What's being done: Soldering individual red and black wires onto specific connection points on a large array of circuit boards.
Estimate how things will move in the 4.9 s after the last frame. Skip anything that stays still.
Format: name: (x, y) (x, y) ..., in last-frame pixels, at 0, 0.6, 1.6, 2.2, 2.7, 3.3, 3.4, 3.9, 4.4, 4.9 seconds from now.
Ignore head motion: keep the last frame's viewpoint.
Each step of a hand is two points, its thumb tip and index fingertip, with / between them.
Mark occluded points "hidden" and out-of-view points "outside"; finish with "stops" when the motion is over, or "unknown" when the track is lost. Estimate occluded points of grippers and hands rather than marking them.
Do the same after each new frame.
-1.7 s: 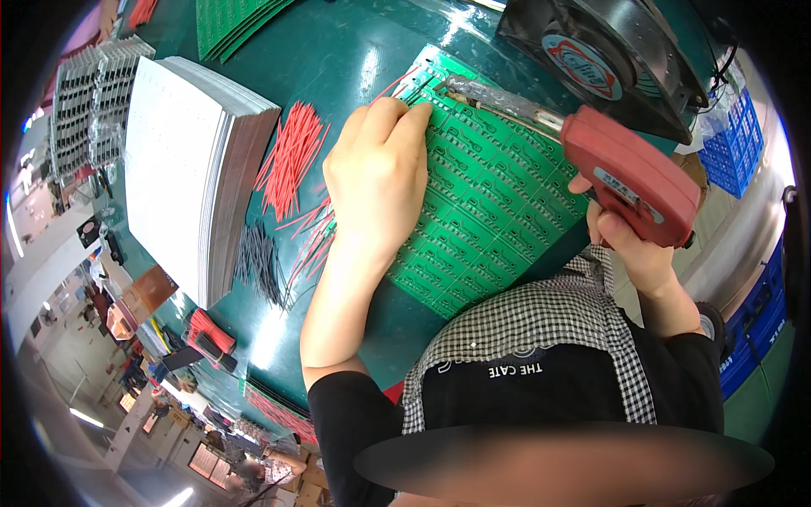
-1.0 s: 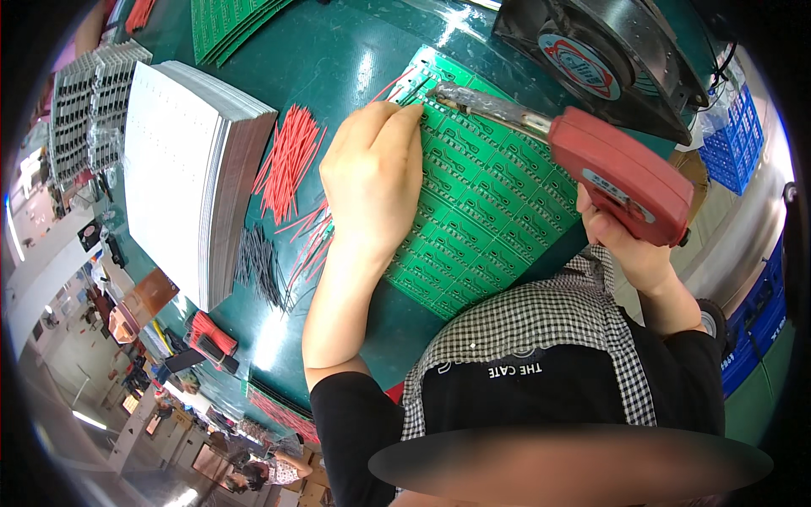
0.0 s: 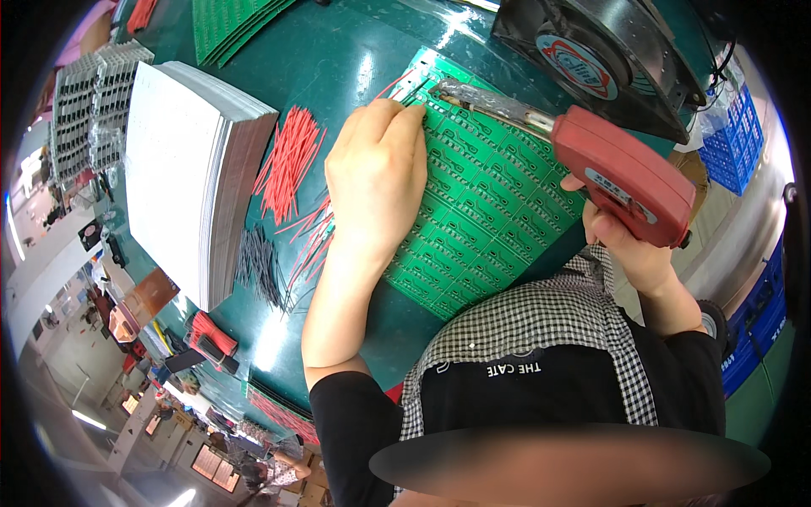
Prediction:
red soldering gun: (616, 171) (632, 174) (616, 162) (617, 166) (611, 165) (621, 169) (627, 179) (628, 186) (628, 193) (634, 192)
single red wire: hidden (292, 148) (410, 109) (409, 110) (410, 110) hidden hidden hidden hidden hidden
left hand: (417, 128)/(417, 114) (298, 146)/(294, 140) (421, 97)/(415, 93) (420, 96)/(415, 93) (420, 100)/(415, 102) (409, 106)/(403, 104) (408, 118)/(396, 113) (271, 252)/(256, 247) (313, 293)/(299, 288) (268, 252)/(254, 251)
right hand: (588, 224)/(586, 158) (608, 222)/(602, 160) (587, 211)/(590, 167) (587, 216)/(586, 161) (582, 215)/(588, 174) (586, 217)/(585, 159) (592, 224)/(589, 167) unknown

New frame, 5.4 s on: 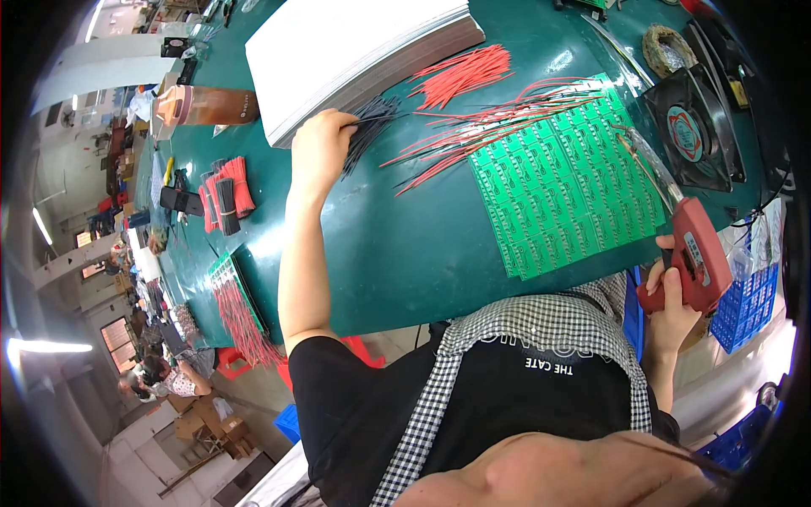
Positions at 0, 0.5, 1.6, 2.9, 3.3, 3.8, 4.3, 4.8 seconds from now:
red soldering gun: (697, 250) (698, 241) (712, 243) (651, 200) (654, 204) (655, 210) (616, 259) (636, 213)
bunch of black wires: (365, 122) (324, 132) (350, 140) (582, 267) (587, 273) (586, 271) (550, 269) (552, 266)
left hand: (351, 125)/(352, 119) (333, 128)/(334, 121) (357, 145)/(367, 146) (595, 244)/(592, 254) (601, 244)/(602, 268) (601, 260)/(602, 267) (582, 260)/(584, 268) (588, 248)/(590, 253)
right hand: (671, 263)/(685, 230) (672, 258)/(683, 227) (681, 266)/(696, 226) (605, 241)/(649, 176) (608, 244)/(640, 185) (611, 246)/(663, 178) (618, 272)/(627, 222) (610, 258)/(635, 183)

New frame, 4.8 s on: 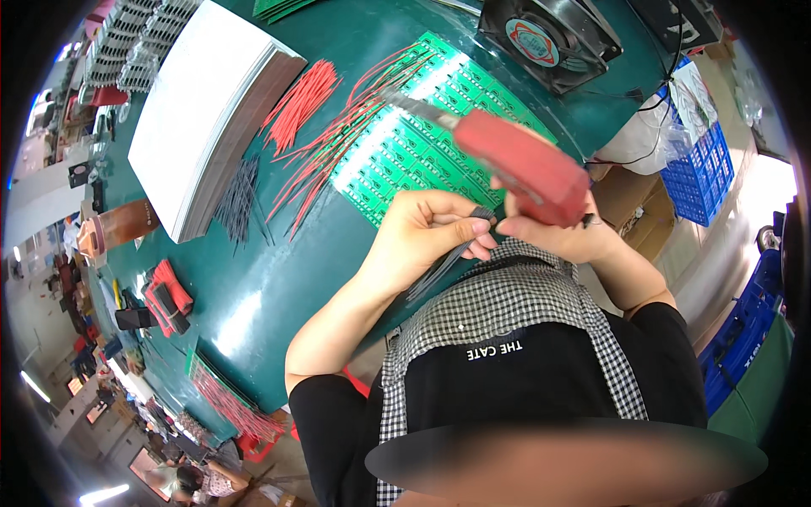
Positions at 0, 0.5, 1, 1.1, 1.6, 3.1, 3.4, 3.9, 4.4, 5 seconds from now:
red soldering gun: (514, 161) (490, 177) (537, 183) (526, 194) (571, 201) (523, 205) (518, 220) (532, 174) (541, 106) (540, 166)
bunch of black wires: (450, 255) (452, 267) (441, 262) (438, 263) (318, 223) (321, 224) (321, 227) hidden hidden (321, 209)
left hand: (480, 220)/(487, 223) (486, 245)/(493, 239) (473, 238)/(480, 239) (468, 240)/(476, 239) (338, 215)/(336, 195) (346, 216)/(343, 193) (348, 217)/(343, 193) (356, 213)/(350, 186) (367, 197)/(358, 196) (352, 203)/(352, 181)
right hand: (507, 220)/(498, 131) (490, 230)/(475, 145) (518, 217)/(508, 143) (523, 222)/(509, 154) (542, 252)/(529, 183) (501, 257)/(494, 189) (500, 266)/(488, 199) (516, 228)/(496, 177) (530, 165)/(520, 134) (515, 206)/(504, 155)

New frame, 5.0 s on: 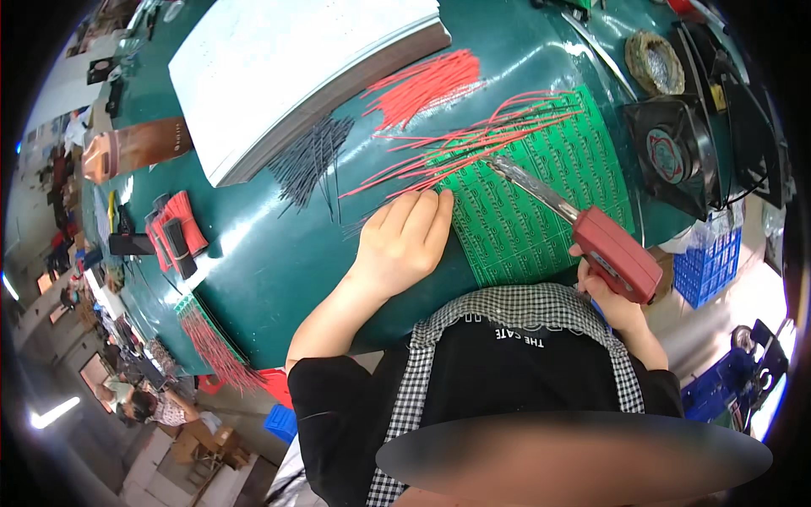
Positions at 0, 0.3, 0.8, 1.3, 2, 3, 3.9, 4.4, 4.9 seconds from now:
red soldering gun: (612, 250) (596, 254) (594, 257) (601, 262) (604, 257) stops
bunch of black wires: (398, 209) (404, 210) (409, 205) (410, 207) (422, 198) hidden hidden hidden hidden
left hand: (433, 212)/(443, 193) (437, 211)/(449, 191) (440, 205)/(452, 183) (440, 205)/(452, 184) (454, 200)/(465, 176) (451, 200)/(460, 175) (451, 201)/(460, 176) (468, 189)/(478, 167) (466, 189)/(477, 166)
right hand: (581, 275)/(585, 222) (565, 287)/(575, 223) (563, 290)/(572, 226) (566, 294)/(576, 233) (575, 289)/(583, 224) stops

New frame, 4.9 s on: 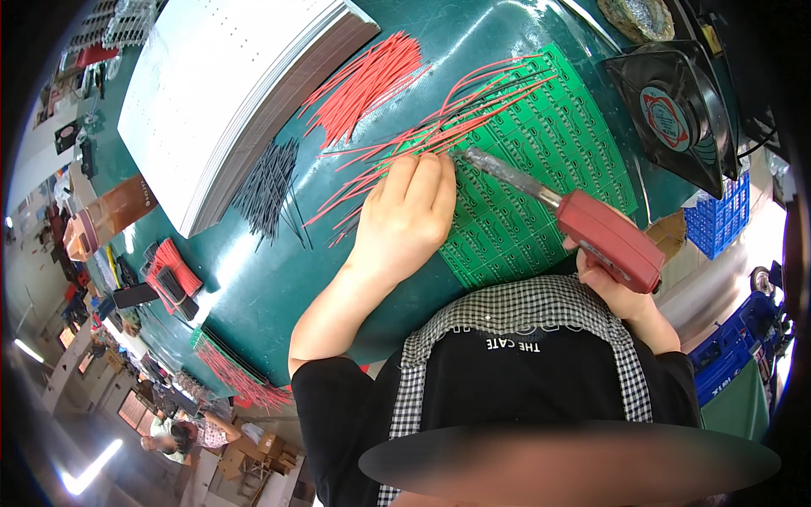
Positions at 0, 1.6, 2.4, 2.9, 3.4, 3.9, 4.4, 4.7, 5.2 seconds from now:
red soldering gun: (604, 236) (634, 229) (626, 230) (647, 222) (642, 223) (634, 226) (654, 217) (648, 219) (647, 219)
left hand: (433, 184)/(440, 157) (450, 176)/(459, 148) (463, 158)/(483, 131) (469, 156)/(484, 132) (484, 142)/(495, 120) (483, 141)/(493, 119) (495, 138)/(509, 111) (497, 128)/(510, 111) (496, 130)/(508, 109)
right hand: (575, 278)/(581, 205) (602, 269)/(611, 192) (599, 262)/(609, 196) (617, 260)/(621, 195) (614, 258)/(619, 192) (605, 259)/(611, 201) (624, 249)/(632, 194) (617, 252)/(628, 189) (616, 252)/(624, 200)

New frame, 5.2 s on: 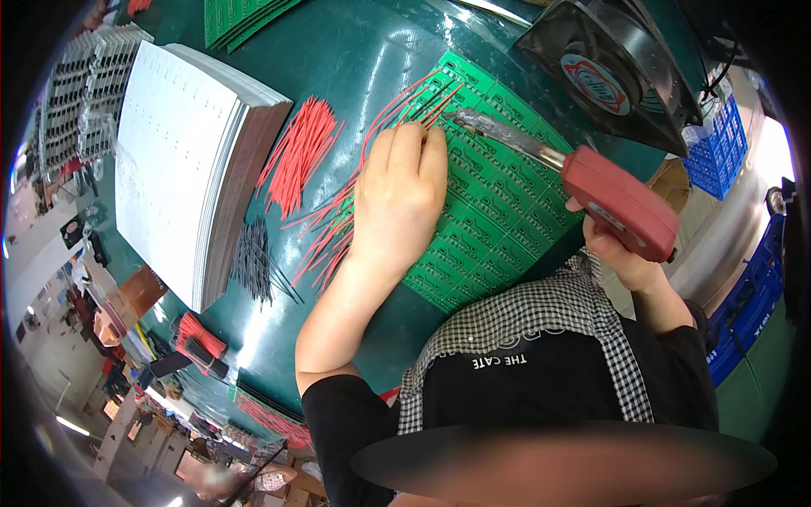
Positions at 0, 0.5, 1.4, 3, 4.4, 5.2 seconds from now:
red soldering gun: (613, 198) (627, 187) (616, 190) (615, 182) (614, 213) (614, 214)
left hand: (427, 158)/(432, 134) (440, 139)/(445, 116) (440, 132)/(445, 115) unknown
right hand: (587, 243)/(583, 185) (594, 230)/(583, 184) (586, 240)/(586, 173) (587, 222)/(593, 174) (588, 242)/(592, 196) (586, 245)/(590, 199)

